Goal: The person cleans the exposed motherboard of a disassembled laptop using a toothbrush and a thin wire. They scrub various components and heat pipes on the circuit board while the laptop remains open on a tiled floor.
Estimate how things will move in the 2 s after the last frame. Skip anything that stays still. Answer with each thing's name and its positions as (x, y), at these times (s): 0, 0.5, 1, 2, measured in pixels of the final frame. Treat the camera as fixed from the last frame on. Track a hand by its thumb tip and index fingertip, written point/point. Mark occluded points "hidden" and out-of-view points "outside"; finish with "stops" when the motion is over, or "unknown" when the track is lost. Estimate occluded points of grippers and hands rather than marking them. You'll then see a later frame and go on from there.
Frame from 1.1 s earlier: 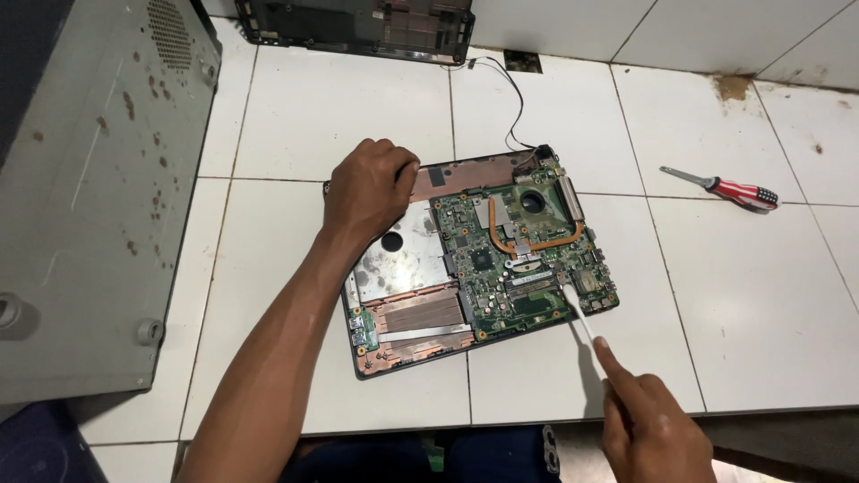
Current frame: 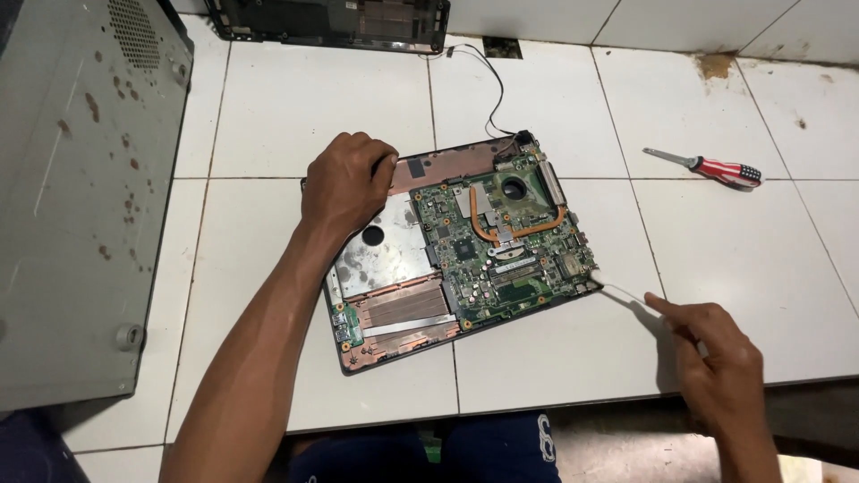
white toothbrush: (631, 297) (596, 281) (596, 259) (615, 235)
right hand: (689, 339)/(652, 300) (649, 333)/(622, 286) (642, 304)/(617, 264) (661, 279)/(638, 238)

